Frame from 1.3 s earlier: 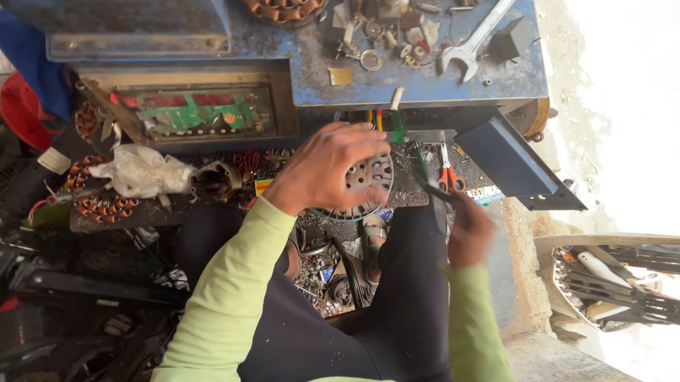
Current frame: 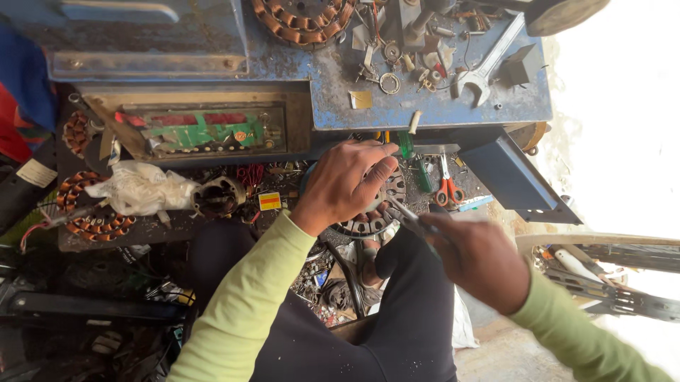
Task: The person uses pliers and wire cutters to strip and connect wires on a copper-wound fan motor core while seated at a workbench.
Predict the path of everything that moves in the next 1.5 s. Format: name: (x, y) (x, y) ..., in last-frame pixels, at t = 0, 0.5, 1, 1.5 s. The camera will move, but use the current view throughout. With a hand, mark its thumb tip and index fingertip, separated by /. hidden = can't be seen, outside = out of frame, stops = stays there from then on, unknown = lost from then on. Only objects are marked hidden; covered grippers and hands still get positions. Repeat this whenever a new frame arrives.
dark-handled long-nose pliers: (421, 226) (410, 239) (400, 222) (399, 232)
right hand: (434, 244)/(422, 218) (421, 256)/(423, 234) (403, 237)/(399, 211) (405, 261)/(389, 250)

